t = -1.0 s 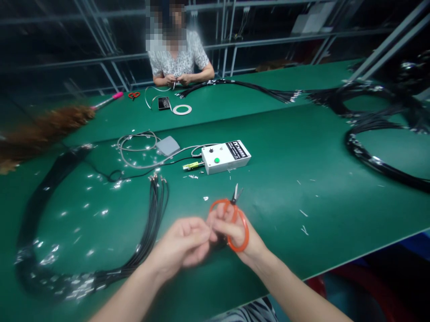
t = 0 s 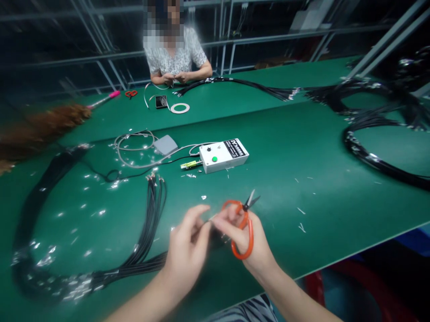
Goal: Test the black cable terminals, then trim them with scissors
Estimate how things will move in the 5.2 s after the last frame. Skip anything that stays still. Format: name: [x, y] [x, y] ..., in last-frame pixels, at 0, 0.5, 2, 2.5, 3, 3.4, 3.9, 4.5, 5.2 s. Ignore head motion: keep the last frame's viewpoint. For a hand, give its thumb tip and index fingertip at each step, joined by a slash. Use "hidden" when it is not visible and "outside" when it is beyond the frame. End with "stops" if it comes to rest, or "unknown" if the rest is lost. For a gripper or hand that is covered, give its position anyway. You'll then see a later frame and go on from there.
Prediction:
orange-handled scissors: [241, 222] [241, 225] [226, 228] [227, 229] [251, 204] [247, 209] [250, 206] [230, 236] [239, 227]
left hand: [207, 226]/[211, 214] [207, 231]/[223, 219] [205, 224]/[206, 214] [207, 224]/[208, 213] [185, 214]/[188, 211] [203, 237]/[207, 239] [202, 236]/[209, 233] [208, 223]/[212, 225] [207, 229]/[212, 234]
right hand: [215, 220]/[231, 222] [215, 221]/[233, 225] [213, 227]/[226, 224] [213, 224]/[227, 231] [251, 190]/[242, 209] [245, 193]/[238, 214] [249, 190]/[236, 203] [215, 227]/[220, 231] [217, 229]/[230, 228]

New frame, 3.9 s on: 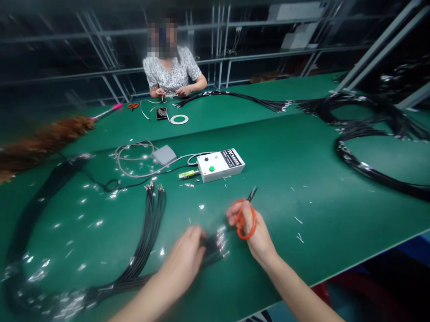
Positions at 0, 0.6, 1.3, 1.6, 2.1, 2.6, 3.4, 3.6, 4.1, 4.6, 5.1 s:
orange-handled scissors: [245, 215] [227, 246] [234, 237] [237, 237] [242, 236] [239, 233] [231, 250] [232, 248] [236, 247] [235, 229] [223, 221]
black cable with metal terminal: [205, 240] [204, 234] [203, 237] [205, 239] [207, 236] [201, 230] [201, 229] [200, 228] [194, 224] [200, 232] [200, 230]
left hand: [199, 246]/[207, 243] [204, 233]/[208, 235] [203, 240]/[208, 244] [202, 244]/[209, 246] [201, 243]/[209, 242] [203, 231]/[204, 231] [206, 230]/[204, 236] [206, 230]/[203, 237] [199, 222]/[197, 231] [208, 233]/[199, 235] [203, 228]/[204, 242]
right hand: [244, 200]/[233, 212] [211, 237]/[217, 242] [213, 238]/[226, 238] [218, 234]/[228, 235] [215, 234]/[232, 237] [218, 232]/[230, 233] [212, 257]/[227, 256] [213, 254]/[229, 254] [216, 249]/[234, 254] [206, 225]/[224, 226] [204, 214]/[212, 215]

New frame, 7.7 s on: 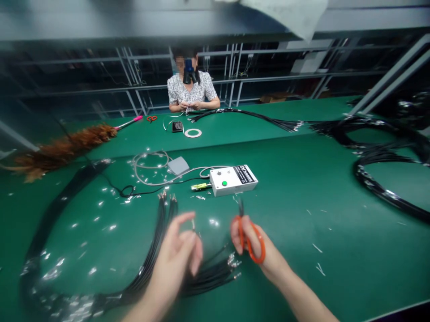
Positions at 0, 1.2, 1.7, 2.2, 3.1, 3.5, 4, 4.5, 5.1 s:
orange-handled scissors: [247, 234] hidden [244, 251] [238, 244] [246, 265] [248, 261] [246, 261] [237, 274] [238, 270]
black cable with metal terminal: [194, 231] [159, 209] [172, 208] stops
black cable with metal terminal: hidden hidden hidden [213, 258] [216, 257] [216, 256] [209, 247] stops
left hand: [195, 228]/[193, 214] [163, 264]/[163, 260] [173, 287]/[173, 290] [202, 268]/[201, 275] [219, 256]/[218, 270] [217, 259]/[217, 271] [213, 245]/[210, 259] [214, 246]/[209, 260] [216, 248]/[211, 262]

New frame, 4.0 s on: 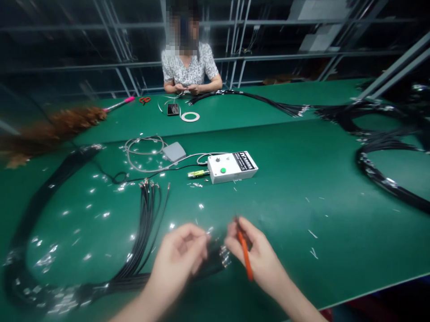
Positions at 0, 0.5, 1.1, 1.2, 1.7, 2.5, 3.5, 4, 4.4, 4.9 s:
orange-handled scissors: [243, 248] [234, 260] [235, 256] [234, 255] [242, 245] [231, 236] [237, 238] [236, 237] [235, 236] [231, 242]
left hand: [210, 234]/[207, 246] [211, 234]/[206, 247] [213, 236]/[208, 249] [213, 236]/[207, 249] [208, 232]/[205, 245] [209, 236]/[210, 252] [209, 228]/[210, 241] [213, 231]/[210, 244] [207, 230]/[209, 242] [205, 236]/[211, 228]
right hand: [221, 239]/[234, 243] [212, 259]/[233, 261] [213, 257]/[237, 261] [212, 257]/[237, 260] [215, 239]/[231, 245] [207, 230]/[223, 231] [213, 228]/[227, 233] [211, 229]/[226, 230] [209, 229]/[223, 229] [207, 231]/[220, 237]

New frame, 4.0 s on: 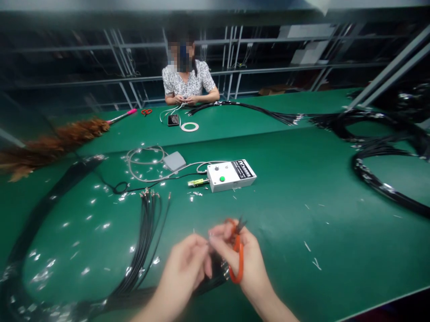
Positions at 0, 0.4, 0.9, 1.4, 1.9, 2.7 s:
orange-handled scissors: [236, 247] [235, 247] [231, 253] [215, 252] [210, 251] [210, 253]
black cable with metal terminal: [208, 243] [205, 241] [202, 244] [184, 243] [184, 246] [186, 247]
left hand: [213, 241]/[210, 256] [207, 240]/[209, 253] [205, 246]/[211, 238] [186, 240]/[193, 230] [188, 240]/[196, 233] [190, 241]/[198, 235]
right hand: [210, 239]/[226, 240] [209, 239]/[223, 239] [207, 242]/[220, 248] [202, 249]/[219, 254] [198, 248]/[213, 252] [199, 247]/[214, 254]

